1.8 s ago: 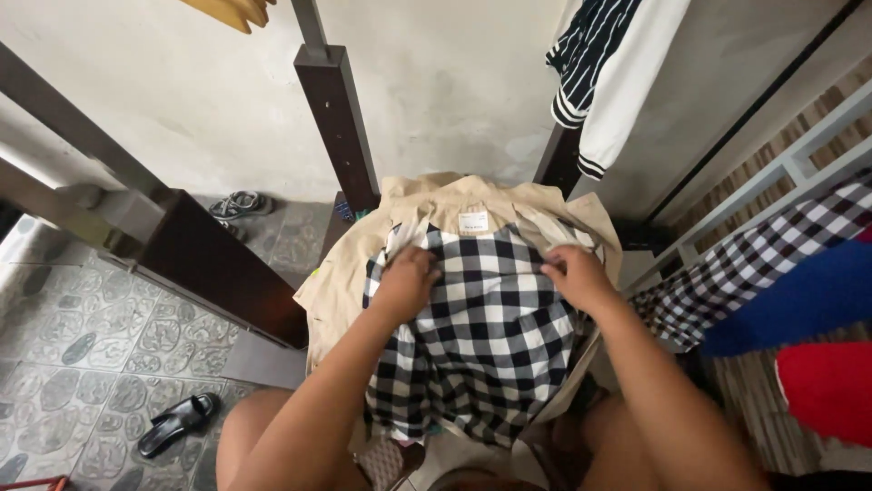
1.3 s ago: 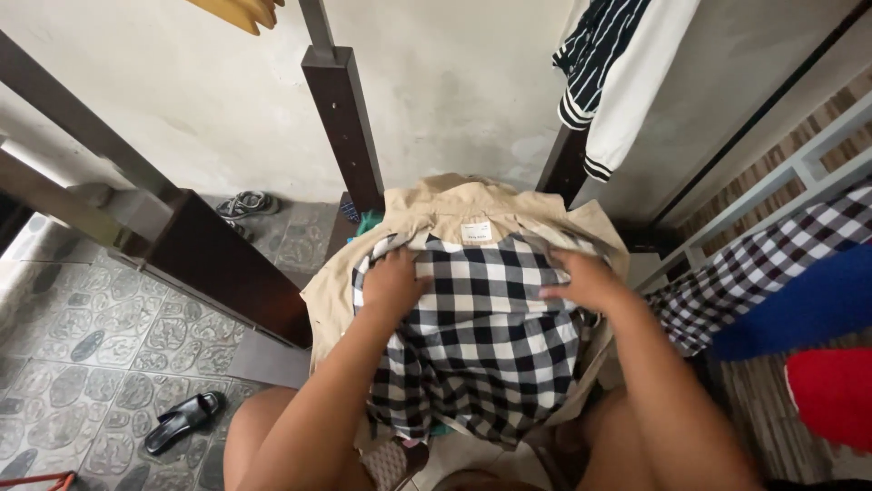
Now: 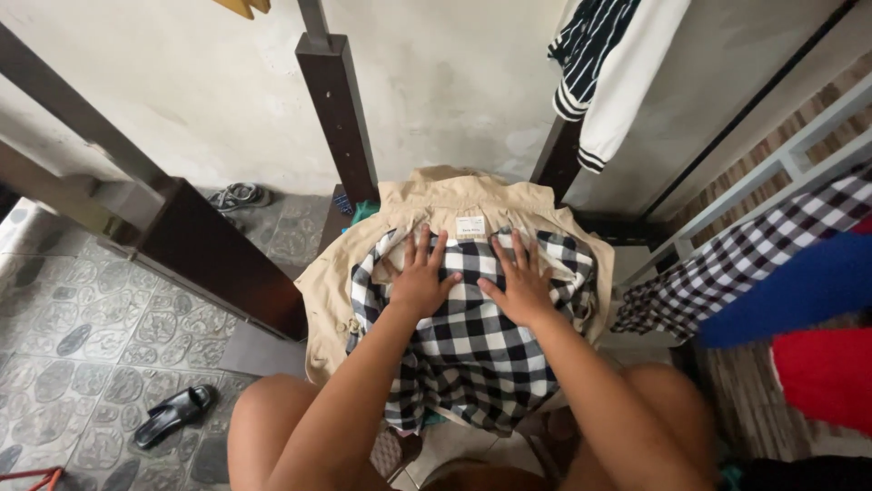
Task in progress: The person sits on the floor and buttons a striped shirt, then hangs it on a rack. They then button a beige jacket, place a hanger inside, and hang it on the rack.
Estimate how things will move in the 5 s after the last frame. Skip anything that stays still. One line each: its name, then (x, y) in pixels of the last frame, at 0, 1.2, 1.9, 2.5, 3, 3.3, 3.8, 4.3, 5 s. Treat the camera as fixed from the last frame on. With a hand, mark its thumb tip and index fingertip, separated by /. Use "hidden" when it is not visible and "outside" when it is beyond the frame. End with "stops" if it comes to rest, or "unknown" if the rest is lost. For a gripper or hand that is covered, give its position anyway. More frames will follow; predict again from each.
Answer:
beige jacket with checkered lining: (461, 303) (461, 303) (461, 303) (461, 303) (461, 303) (461, 303) (461, 303) (448, 312) (435, 291)
wooden hanger: hidden outside hidden outside (539, 170) (459, 170) (494, 210) (537, 220) (494, 262)
left hand: (461, 274)/(444, 234) outside outside (672, 63)/(646, 23) (453, 223)/(446, 213) (401, 231)/(384, 243) (495, 288)/(508, 298) (373, 254)/(346, 257) (468, 295)/(473, 286)
right hand: (478, 278)/(493, 238) outside outside (548, 54)/(582, 48) (445, 250)/(459, 244) (620, 246)/(639, 230) (477, 266)/(469, 257) (557, 257)/(574, 233) (475, 275)/(484, 247)

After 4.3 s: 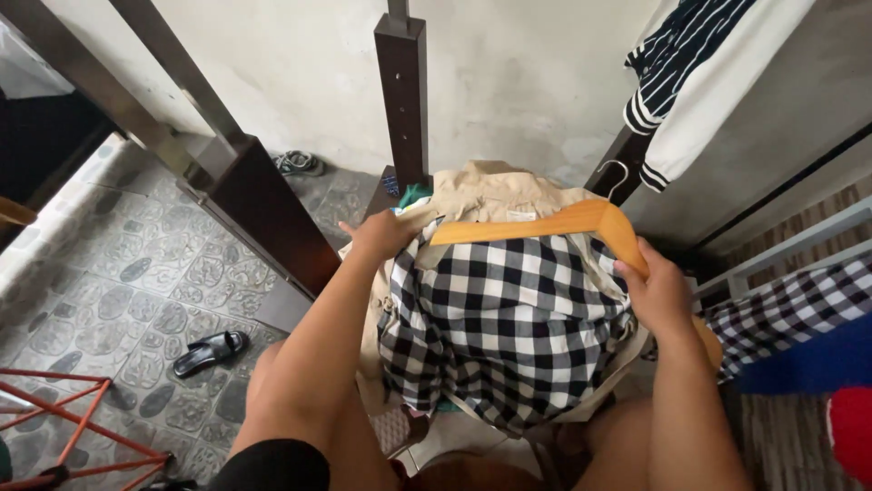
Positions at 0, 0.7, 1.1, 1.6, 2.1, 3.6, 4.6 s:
wooden hanger: (599, 222) (545, 259) (523, 234) (516, 225) (510, 206) hidden hidden
left hand: (427, 231)/(399, 230) (520, 288)/(524, 279) (475, 237)/(445, 226) (468, 226)/(430, 225) (474, 222)/(439, 224) (494, 249)/(490, 251) (511, 249)/(509, 249)
right hand: (616, 264)/(637, 242) (522, 269)/(536, 242) (515, 253)/(527, 230) (638, 270)/(642, 272) (556, 279)/(557, 272) (518, 255)/(521, 243) (526, 247)/(528, 239)

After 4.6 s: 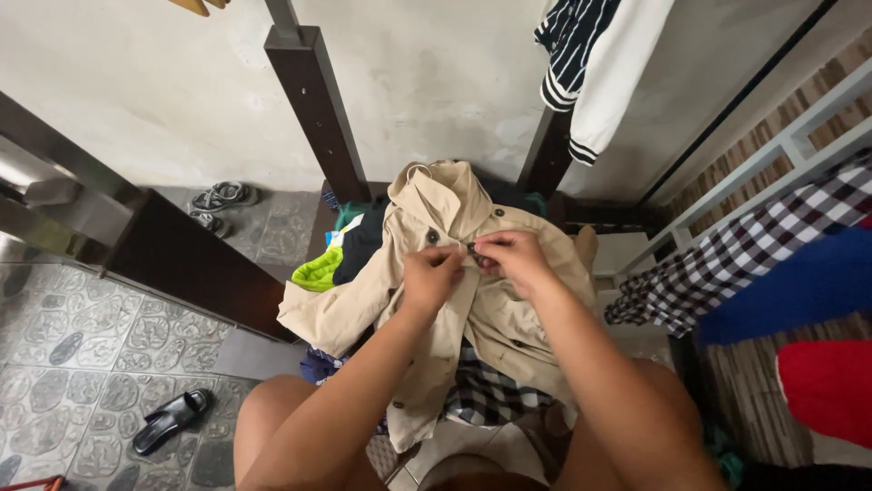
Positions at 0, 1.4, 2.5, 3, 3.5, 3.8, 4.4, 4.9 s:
left hand: (461, 254)/(460, 253) (437, 265)/(440, 252) (469, 307)/(464, 301) (473, 307)/(466, 304) (459, 299)/(461, 303) (463, 293)/(465, 293) (469, 304)/(475, 295) (484, 312)/(479, 307)
right hand: (476, 247)/(477, 239) (478, 260)/(480, 254) (479, 299)/(478, 292) (491, 308)/(483, 294) (481, 302)/(476, 293) (482, 291)/(482, 285) (480, 281)/(478, 292) (485, 286)/(483, 288)

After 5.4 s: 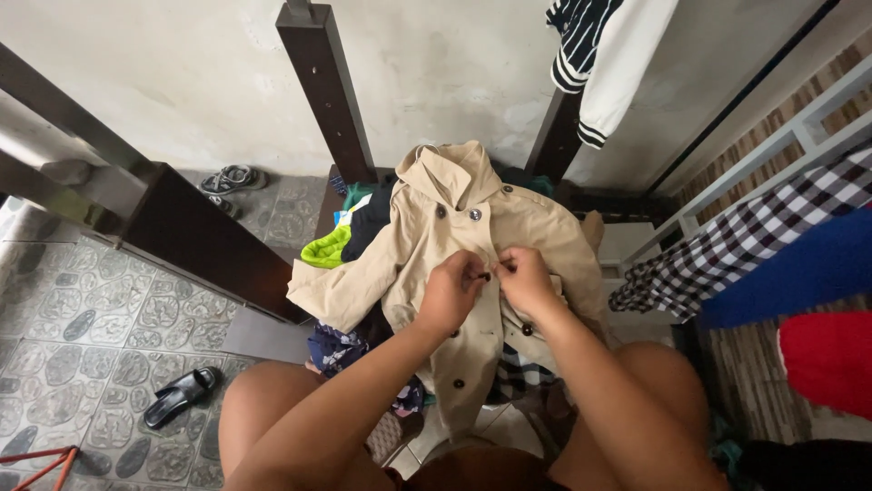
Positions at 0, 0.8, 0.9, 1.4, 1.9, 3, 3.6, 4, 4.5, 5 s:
left hand: (484, 284)/(479, 271) (486, 308)/(473, 316) (487, 299)/(475, 309) (482, 307)/(455, 315) (458, 319)/(465, 286) (466, 297)/(471, 296) (475, 319)/(475, 312) (454, 312)/(453, 309) (469, 312)/(465, 313) (479, 315)/(476, 309)
right hand: (495, 265)/(498, 261) (501, 299)/(511, 306) (499, 296)/(504, 297) (485, 295)/(487, 293) (480, 303)/(489, 299) (498, 317)/(493, 300) (497, 314)/(488, 307) (489, 319)/(492, 311) (500, 295)/(502, 297) (494, 317)/(500, 299)

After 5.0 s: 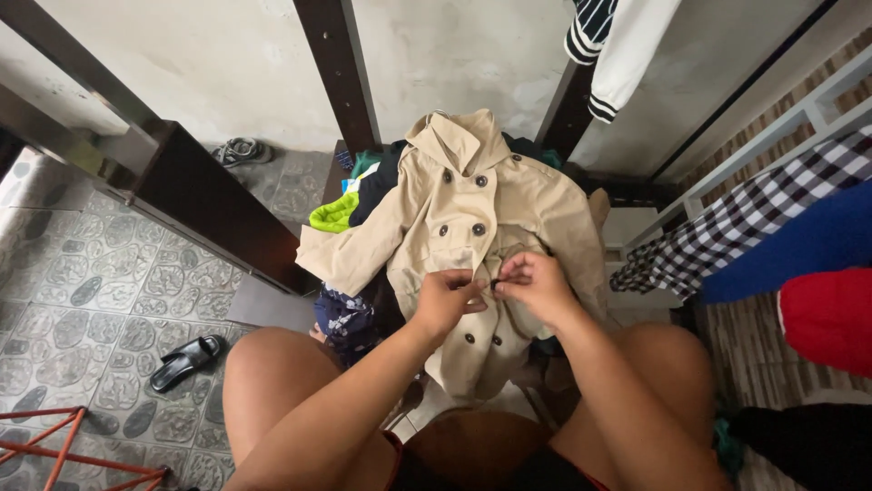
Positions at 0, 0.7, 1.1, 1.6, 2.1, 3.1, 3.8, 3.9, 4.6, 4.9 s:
left hand: (483, 285)/(480, 280) (486, 287)/(480, 277) (478, 288)/(488, 271) (484, 290)/(487, 271) (489, 282)/(489, 275) (475, 284)/(474, 281) (477, 303)/(472, 296) (474, 316)/(470, 296) (490, 309)/(492, 294) (482, 314)/(496, 290)
right hand: (497, 289)/(504, 272) (497, 283)/(502, 268) (503, 278)/(507, 269) (496, 289)/(503, 275) (490, 282)/(499, 269) (490, 283)/(500, 281) (512, 284)/(513, 281) (517, 279)/(514, 279) (497, 310)/(494, 285) (497, 299)/(490, 293)

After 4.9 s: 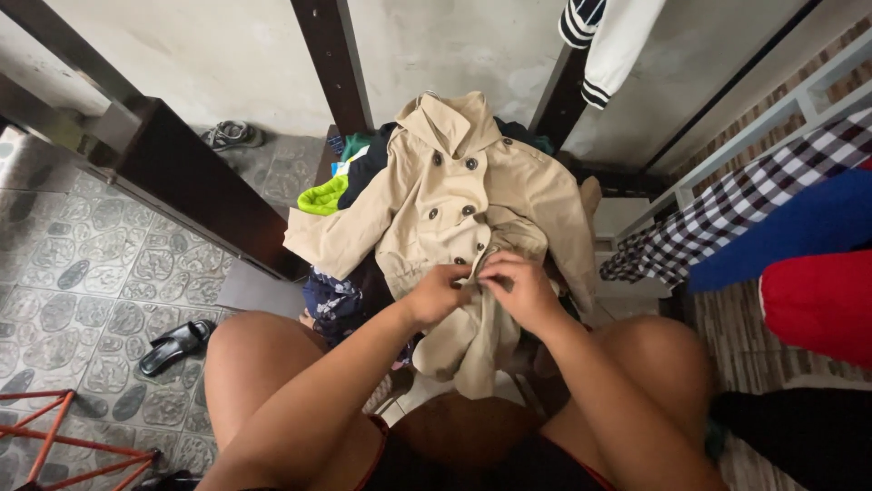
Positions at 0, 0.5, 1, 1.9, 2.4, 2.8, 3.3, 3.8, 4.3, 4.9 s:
wooden hanger: hidden hidden hidden hidden hidden hidden hidden hidden (518, 145) (465, 116)
left hand: (472, 300)/(486, 276) (470, 297)/(484, 280) (462, 294)/(471, 272) (467, 274)/(478, 254) (478, 269)/(473, 239) (490, 281)/(498, 278) (448, 250)/(441, 225) (401, 218)/(381, 202) (356, 216)/(319, 195) (402, 195)/(364, 190)
right hand: (486, 283)/(478, 278) (487, 293)/(477, 287) (505, 282)/(505, 276) (493, 280)/(491, 274) (486, 275)/(486, 275) (508, 261)/(505, 263) (498, 278)/(499, 259) (509, 223)/(531, 200) (556, 213)/(575, 203) (592, 232)/(626, 190)

